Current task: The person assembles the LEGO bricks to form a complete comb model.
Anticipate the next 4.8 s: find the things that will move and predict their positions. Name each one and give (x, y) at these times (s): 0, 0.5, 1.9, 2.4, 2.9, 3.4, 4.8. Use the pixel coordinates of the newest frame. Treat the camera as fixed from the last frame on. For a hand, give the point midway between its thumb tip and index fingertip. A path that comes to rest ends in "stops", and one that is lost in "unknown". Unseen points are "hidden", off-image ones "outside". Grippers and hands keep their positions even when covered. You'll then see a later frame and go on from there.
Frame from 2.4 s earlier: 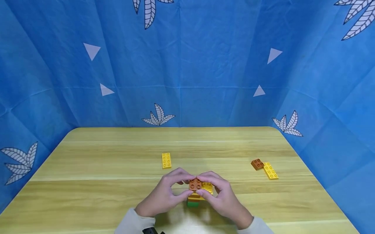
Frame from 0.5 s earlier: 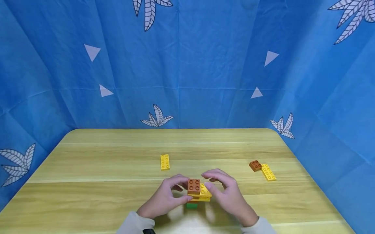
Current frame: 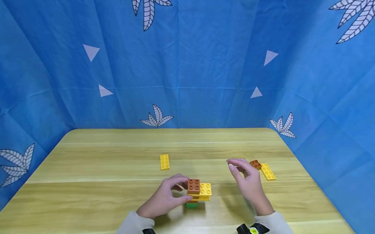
yellow rectangular plate: (268, 172) (268, 172) (268, 171) (268, 172) (268, 172) (268, 172) (250, 156)
right hand: (230, 163) (245, 158) (268, 166) (267, 172) (267, 173) (269, 173) (256, 159)

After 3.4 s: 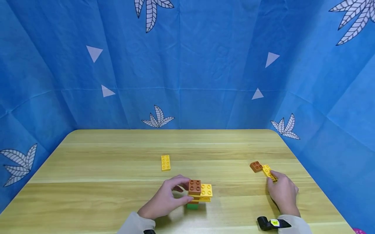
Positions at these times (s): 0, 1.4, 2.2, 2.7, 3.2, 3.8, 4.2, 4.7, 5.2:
yellow rectangular plate: (270, 173) (252, 158) (227, 167) (218, 169) (208, 173) (197, 180) (191, 179) (188, 181) (186, 183)
left hand: (196, 189) (192, 184) (189, 191) (189, 190) (189, 190) (190, 190) (188, 186) stops
right hand: (270, 174) (257, 160) (234, 166) (226, 169) (216, 173) (206, 179) (200, 181) (198, 183) (197, 186)

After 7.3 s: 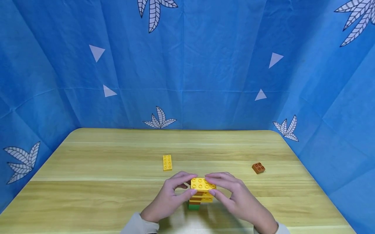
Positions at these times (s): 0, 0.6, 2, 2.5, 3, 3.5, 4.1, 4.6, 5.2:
right hand: (208, 184) (208, 185) (208, 184) (209, 183) (217, 174) (228, 166) (251, 161) (257, 165) (257, 165)

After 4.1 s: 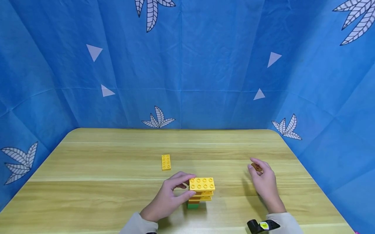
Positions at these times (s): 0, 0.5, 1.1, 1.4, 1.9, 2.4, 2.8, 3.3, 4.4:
brown square brick: (257, 167) (256, 166) (256, 166) (256, 166) (257, 169) (250, 166) (235, 162) (218, 167) (197, 178)
right hand: (250, 161) (256, 164) (256, 165) (257, 166) (257, 167) (253, 162) (238, 159) (222, 164) (202, 176)

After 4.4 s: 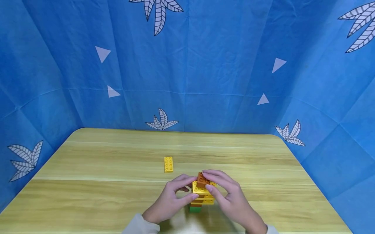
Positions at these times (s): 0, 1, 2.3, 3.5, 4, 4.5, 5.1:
left hand: (200, 184) (200, 184) (200, 183) (200, 185) (196, 184) (188, 176) (173, 165)

